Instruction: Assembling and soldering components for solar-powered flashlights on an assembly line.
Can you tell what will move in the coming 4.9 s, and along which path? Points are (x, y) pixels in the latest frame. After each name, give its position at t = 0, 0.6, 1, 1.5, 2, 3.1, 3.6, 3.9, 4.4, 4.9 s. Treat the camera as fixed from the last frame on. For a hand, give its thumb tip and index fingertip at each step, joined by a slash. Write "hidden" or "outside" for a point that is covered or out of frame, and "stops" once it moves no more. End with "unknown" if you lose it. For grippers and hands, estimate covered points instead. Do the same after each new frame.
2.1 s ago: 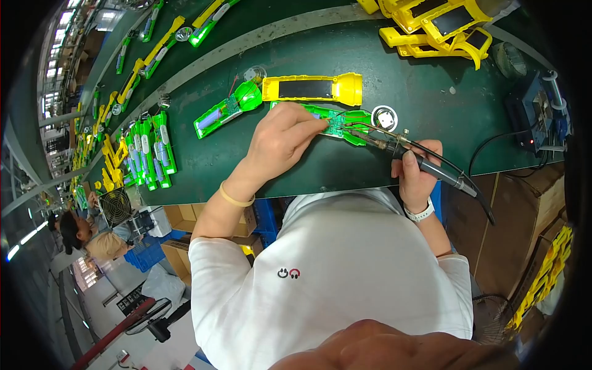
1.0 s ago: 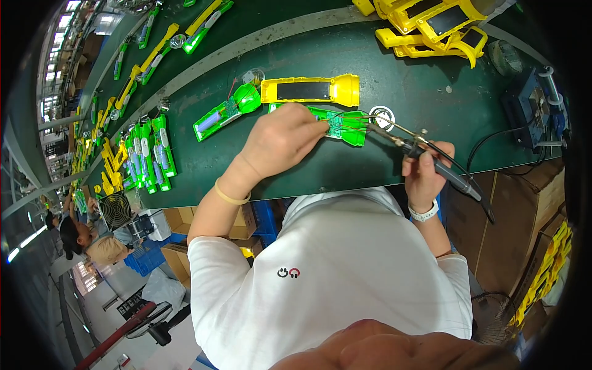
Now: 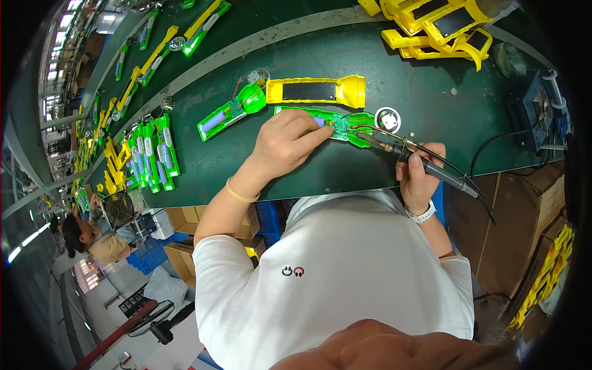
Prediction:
soldering iron: (421, 163) (411, 168) (436, 165) (457, 137) (429, 88) (409, 112) (412, 85) (403, 88) (415, 101) (383, 116)
yellow shell with solar panel: (315, 91) (315, 91) (315, 91) (315, 91) (315, 91) (318, 100) (318, 99) (324, 105) (336, 109) (320, 106)
green flashlight body with battery: (327, 125) (328, 124) (330, 125) (311, 136) stops
left hand: (317, 138)/(328, 131) (316, 139)/(329, 132) (325, 135)/(330, 126) (347, 109)/(345, 98) (358, 120)/(357, 115) (323, 109)/(327, 105) (323, 107)/(325, 103) (332, 113)/(331, 111) (310, 127)/(303, 117) (297, 106)/(297, 104)
right hand: (413, 155)/(421, 151) (393, 161)/(409, 155) (439, 162)/(439, 152) (469, 135)/(464, 126) (438, 85)/(434, 77) (390, 111)/(401, 105) (406, 86)/(410, 76) (392, 85)/(395, 76) (405, 98)/(410, 92) (361, 114)/(376, 106)

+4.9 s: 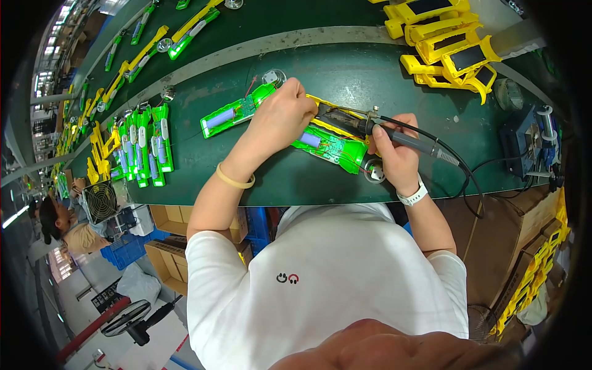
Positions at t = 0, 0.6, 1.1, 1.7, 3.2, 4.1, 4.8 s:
soldering iron: (393, 135) (393, 135) (520, 103) (509, 138) (425, 150) (457, 170) (424, 170)
yellow shell with solar panel: (335, 118) (338, 119) (353, 128) (351, 128) (254, 3) stops
yellow shell with solar panel: (469, 57) (469, 57) (474, 59) (454, 99) (379, 113) (358, 120) (358, 120)
green flashlight body with battery: hidden hidden hidden hidden outside (348, 149) (350, 148)
left hand: (310, 115)/(310, 113) (310, 116)/(312, 114) (305, 116)/(306, 116) (318, 108)/(318, 100) (210, 4)/outside (314, 145)/(297, 110) (342, 152)/(343, 149)
right hand: (374, 131)/(388, 125) (379, 132)/(391, 127) (520, 101)/(525, 90) (507, 165)/(515, 145) (430, 168)/(430, 152) (462, 172)/(458, 157) (412, 167)/(423, 161)

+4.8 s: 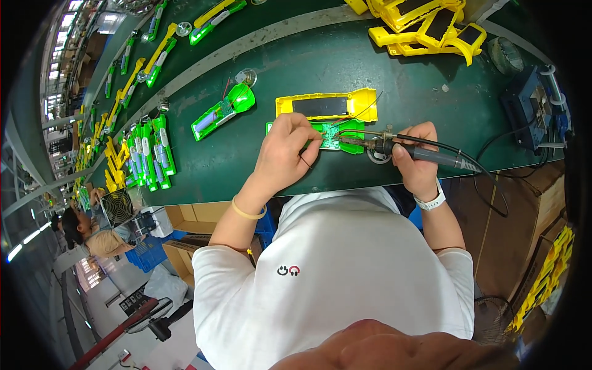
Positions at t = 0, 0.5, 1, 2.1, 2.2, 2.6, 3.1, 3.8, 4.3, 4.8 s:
soldering iron: (409, 151) (407, 151) (415, 146) (410, 152) (408, 152) (422, 111) (426, 101) (417, 122) (423, 120) (406, 97)
left hand: (317, 141)/(315, 138) (318, 141)/(315, 137) (318, 141)/(314, 136) (316, 149)/(323, 143) (316, 150)/(323, 144) (316, 149)/(325, 142) (346, 130)/(345, 123) (332, 124)/(336, 119) stops
right hand: (393, 149)/(407, 141) (389, 149)/(402, 140) (406, 143)/(416, 135) (394, 150)/(407, 142) (392, 150)/(405, 143) (422, 104)/(421, 96) (430, 97)/(420, 89) (403, 119)/(414, 112) (411, 117)/(421, 111) (397, 94)/(403, 87)

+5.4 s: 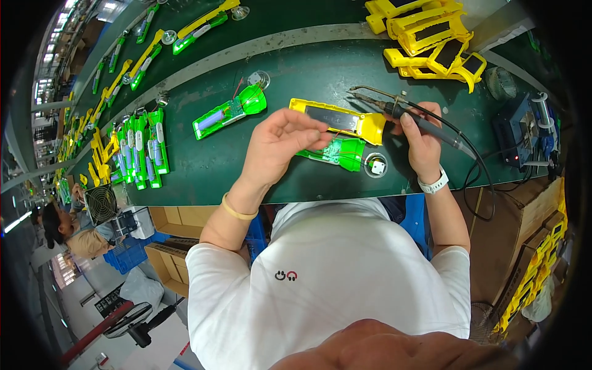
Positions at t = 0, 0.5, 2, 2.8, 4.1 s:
soldering iron: (416, 120) (381, 130) (522, 157) (464, 167) (404, 115)
yellow shell with solar panel: (337, 120) (322, 119) (343, 123) (330, 113) (235, 14)
green flashlight body with battery: (322, 150) (322, 150) (322, 150) (319, 130) (246, 19)
yellow shell with solar panel: (448, 54) (448, 54) (486, 126) (418, 122) (337, 118)
left hand: (316, 134)/(315, 120) (298, 124)/(301, 121) (301, 119)/(301, 116) (298, 128)/(300, 101) (317, 162)/(328, 130)
right hand: (403, 118)/(412, 112) (359, 130)/(374, 124) (522, 201)/(527, 171) (469, 180)/(467, 157) (415, 115)/(401, 104)

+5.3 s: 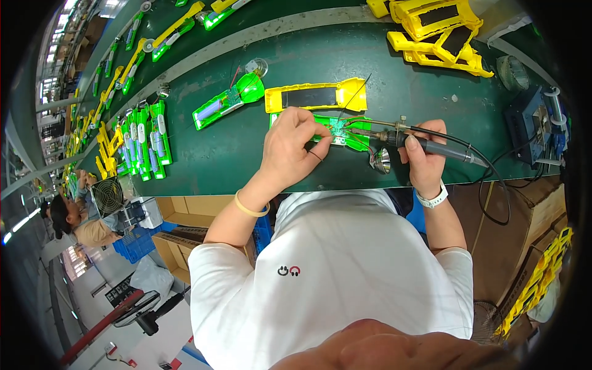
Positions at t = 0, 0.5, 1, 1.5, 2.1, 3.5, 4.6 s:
soldering iron: (418, 143) (412, 144) (420, 143) (424, 148) (414, 146) (434, 137) (419, 65)
green flashlight body with battery: (324, 130) (325, 130) (323, 130) (326, 130) (326, 128) (327, 127) (296, 137)
left hand: (325, 141)/(322, 136) (318, 141)/(317, 136) (319, 140)/(317, 135) (316, 150)/(314, 139) (318, 143)/(331, 135) (321, 139)/(329, 135) (354, 111)/(348, 108)
right hand: (406, 140)/(418, 131) (395, 143)/(408, 135) (409, 140)/(420, 131) (415, 144)/(425, 137) (399, 143)/(413, 137) (437, 131)/(439, 128) (417, 53)/(408, 54)

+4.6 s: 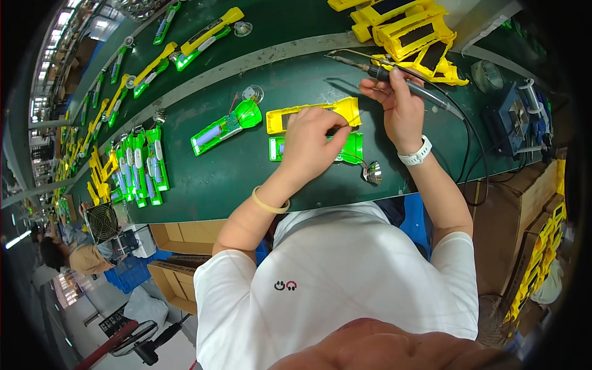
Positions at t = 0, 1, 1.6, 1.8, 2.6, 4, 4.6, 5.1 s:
soldering iron: (400, 82) (399, 154) (396, 139) (396, 134) (407, 147) (387, 138) (390, 135) (367, 146)
yellow shell with solar panel: (313, 116) (317, 135) (317, 136) (318, 138) (318, 139) (309, 142) (321, 146) (308, 137)
left hand: (344, 130)/(338, 128) (318, 149)/(322, 146) (319, 148)/(321, 144) unknown
right hand: (397, 72)/(389, 73) (385, 153)/(395, 145) (391, 140)/(397, 129) (386, 131)/(388, 123) (396, 145)/(407, 137) (379, 138)/(386, 127) (394, 138)/(398, 128) (356, 149)/(371, 137)

